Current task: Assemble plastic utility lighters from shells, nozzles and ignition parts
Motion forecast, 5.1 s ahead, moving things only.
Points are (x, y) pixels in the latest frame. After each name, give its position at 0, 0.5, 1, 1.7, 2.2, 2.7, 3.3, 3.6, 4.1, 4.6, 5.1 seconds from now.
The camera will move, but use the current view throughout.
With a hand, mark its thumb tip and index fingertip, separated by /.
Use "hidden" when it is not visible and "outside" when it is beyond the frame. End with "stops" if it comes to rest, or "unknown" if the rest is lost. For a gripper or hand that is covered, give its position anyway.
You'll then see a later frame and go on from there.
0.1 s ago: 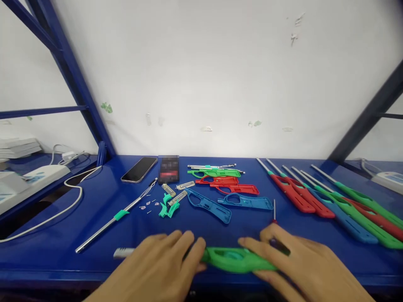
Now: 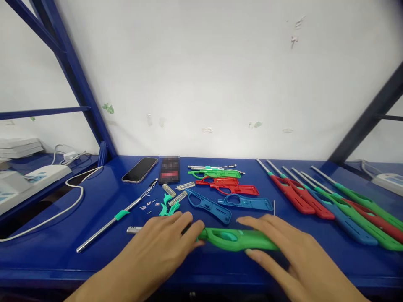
green lighter body shell: (238, 240) (232, 244) (231, 245) (234, 241) (234, 242) (230, 239) (232, 241) (231, 242) (231, 241) (231, 242) (230, 245)
green lighter cover shell: hidden hidden hidden hidden (229, 230) (199, 188) (207, 193) stops
metal nozzle with teal collar and wires: (135, 230) (140, 245) (149, 240) (152, 235) (153, 226) (182, 228) (188, 236) (193, 235) (193, 235) (180, 238) (185, 232)
teal plastic trigger: (228, 237) (218, 243) (217, 245) (219, 238) (218, 237) (216, 234) (219, 239) (219, 240) (220, 239) (220, 240) (218, 243)
left hand: (198, 239)/(200, 235) (182, 244)/(206, 236) (192, 254)/(205, 247) (197, 236)/(206, 241) (196, 227)/(204, 232) (183, 185)/(182, 186) (202, 235)/(204, 225) (197, 235)/(197, 236) (196, 236)/(199, 236) (184, 235)/(198, 238) (184, 235)/(199, 226)
right hand: (249, 250)/(238, 226) (234, 248)/(229, 238) (236, 248)/(227, 239) (235, 243)/(230, 235) (237, 247)/(232, 219) (237, 246)/(231, 231) (238, 247)/(234, 234) (239, 247)/(236, 233) (239, 247)/(236, 233) (238, 248)/(233, 235) (239, 249)/(235, 238)

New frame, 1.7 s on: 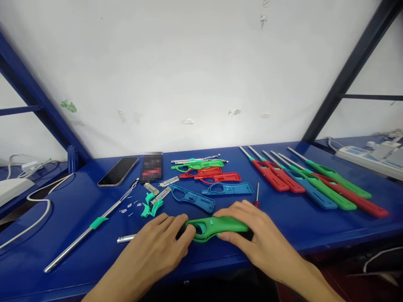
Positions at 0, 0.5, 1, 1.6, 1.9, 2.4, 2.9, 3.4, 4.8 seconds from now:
green lighter body shell: (216, 227) (216, 228) (213, 226) (214, 228) (214, 228) (214, 228) (214, 229) (214, 232) (220, 240)
green lighter cover shell: hidden (212, 218) (181, 182) (188, 187) stops
metal nozzle with teal collar and wires: (129, 238) (130, 229) (165, 224) (171, 232) (176, 230) (176, 229) (162, 235) (168, 228) (160, 227)
clear fuel tank: hidden hidden (229, 221) (229, 224) (229, 223) (228, 224) (229, 224) (229, 225) (221, 224)
left hand: (179, 230)/(189, 233) (176, 222)/(186, 225) (161, 182)/(162, 182) (184, 228)/(188, 218) (179, 229)/(182, 229) (178, 230)/(182, 229) (165, 232)/(181, 231) (168, 231)/(183, 220) (205, 232)/(211, 225)
right hand: (218, 229)/(213, 223) (221, 232)/(214, 207) (220, 232)/(214, 218) (221, 232)/(217, 221) (222, 232)/(218, 220) (222, 232)/(218, 220) (221, 233)/(216, 222) (222, 234)/(217, 224) (223, 226)/(215, 221)

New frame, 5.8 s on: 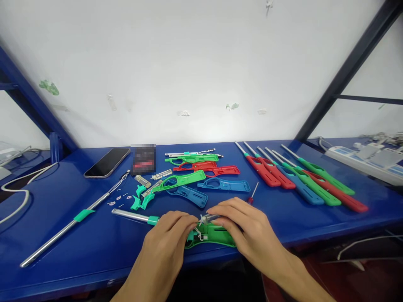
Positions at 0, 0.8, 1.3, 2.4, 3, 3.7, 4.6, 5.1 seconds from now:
green lighter body shell: (209, 236) (208, 232) (208, 231) (203, 233) (207, 229) (207, 227) (206, 227) (204, 225)
metal nozzle with teal collar and wires: (148, 220) (143, 220) (148, 220) (148, 224) (148, 221) (140, 223) (132, 230) (152, 223)
clear fuel tank: (212, 218) (211, 223) (210, 227) (121, 182) (127, 187) stops
teal plastic trigger: (191, 237) hidden hidden (188, 233) (191, 231) (195, 228) (191, 227) (155, 183)
left hand: (188, 221)/(200, 222) (196, 224)/(200, 225) (194, 230)/(204, 242) (110, 196)/(123, 197) (189, 236)/(201, 234) (191, 233)/(201, 228) (173, 223)/(193, 213) (147, 186)/(155, 184)
right hand: (217, 216)/(207, 216) (219, 222)/(209, 219) (221, 228)/(206, 224) (122, 190)/(126, 183) (203, 226)/(199, 227) (212, 231)/(205, 230) (213, 229)/(206, 229) (214, 227)/(207, 228)

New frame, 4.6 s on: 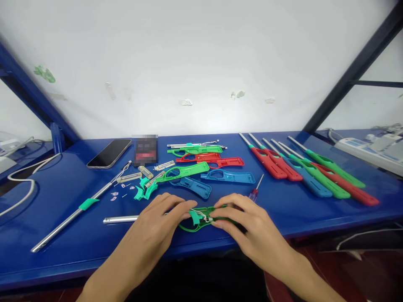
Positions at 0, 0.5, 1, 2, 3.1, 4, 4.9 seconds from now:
metal nozzle with teal collar and wires: (135, 219) (155, 212) (138, 215) (160, 212) (160, 205) (188, 233) (197, 251)
teal plastic trigger: (195, 217) (159, 174) (169, 165) stops
left hand: (176, 213)/(197, 204) (149, 177)/(158, 175) (191, 216)/(200, 220) (168, 213)/(172, 210) (170, 204)/(172, 205) (194, 241)/(202, 228) (205, 237)/(201, 268)
right hand: (216, 220)/(209, 219) (218, 218)/(210, 218) (217, 218)/(209, 218) (217, 219)/(210, 217) (216, 219)/(212, 205) (223, 233)/(219, 232) (218, 244)/(219, 253)

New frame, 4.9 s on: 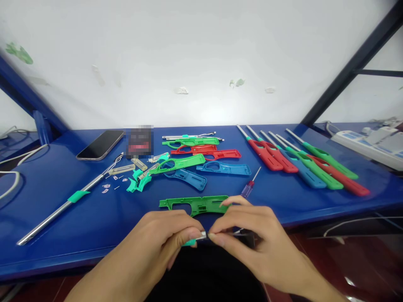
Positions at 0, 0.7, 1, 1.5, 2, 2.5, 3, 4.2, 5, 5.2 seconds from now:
metal nozzle with teal collar and wires: (191, 242) (206, 234) (202, 240) (195, 243) (203, 244) (212, 242) (202, 242) (70, 183) (83, 181) (73, 174)
metal nozzle with teal collar and wires: (76, 197) (76, 197) (76, 197) (76, 197) (76, 197) (76, 197) (76, 197) (76, 197) (78, 186) (67, 180)
left hand: (198, 228)/(194, 258) (201, 233)/(215, 251) (202, 229)/(210, 248) (206, 227)/(198, 265) (205, 232)/(194, 268) (201, 247)/(216, 268) (207, 237)/(218, 244) (75, 174)/(86, 175) (82, 179)/(87, 182) (74, 176)/(76, 178)
right hand: (210, 235)/(212, 243) (210, 239)/(215, 241) (213, 240)/(217, 243) (216, 241)/(214, 248) (218, 243)/(219, 251) (218, 243)/(223, 252) (217, 237)/(220, 247) (244, 190)/(233, 194) (236, 192)/(228, 195) (235, 192)/(226, 196)

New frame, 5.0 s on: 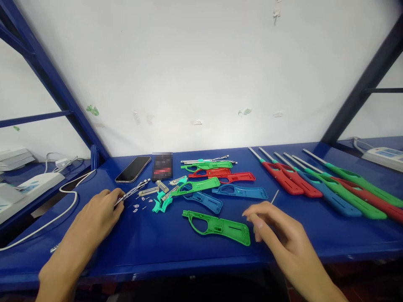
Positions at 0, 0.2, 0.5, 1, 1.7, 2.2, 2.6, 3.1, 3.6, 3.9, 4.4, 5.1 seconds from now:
green lighter body shell: (217, 226) (217, 226) (217, 226) (217, 226) (228, 218) (232, 200) stops
green lighter cover shell: (197, 186) (197, 186) (197, 186) (197, 186) (212, 183) (214, 176) stops
metal nozzle with teal collar and wires: (120, 200) (117, 194) (176, 154) (214, 155) stops
metal nozzle with teal collar and wires: (117, 204) (114, 198) (177, 157) (217, 158) (212, 158) stops
red utility lighter: (280, 177) (280, 177) (280, 177) (280, 177) (280, 177) (280, 177) (280, 177) (274, 171) (268, 199) (237, 241) (231, 234) (226, 233)
small purple-handled screwdriver: (272, 202) (272, 202) (272, 202) (272, 202) (272, 202) (272, 202) (272, 202) (272, 202) (272, 202) (272, 202) (266, 210) (272, 207)
blue lighter shell half: (205, 200) (205, 200) (205, 200) (205, 200) (220, 199) (220, 188) stops
left hand: (121, 198)/(123, 201) (119, 195)/(118, 197) (176, 160)/(173, 161) (218, 161)/(217, 152) (218, 209)/(212, 190) (224, 218)/(230, 204) (227, 218)/(236, 213) (227, 219)/(235, 220) (223, 242)/(238, 237) (184, 249)/(201, 240) (199, 245)/(205, 239) (204, 250)/(221, 230)
right hand: (253, 215)/(245, 219) (252, 215)/(244, 219) (253, 213)/(244, 221) (254, 218)/(245, 226) (237, 227)/(228, 215) (255, 204)/(248, 194) (285, 185)/(288, 194) (270, 176)/(272, 168) (301, 214)/(283, 175) (263, 257)/(237, 229) (272, 210)/(269, 210) (278, 206)/(276, 206)

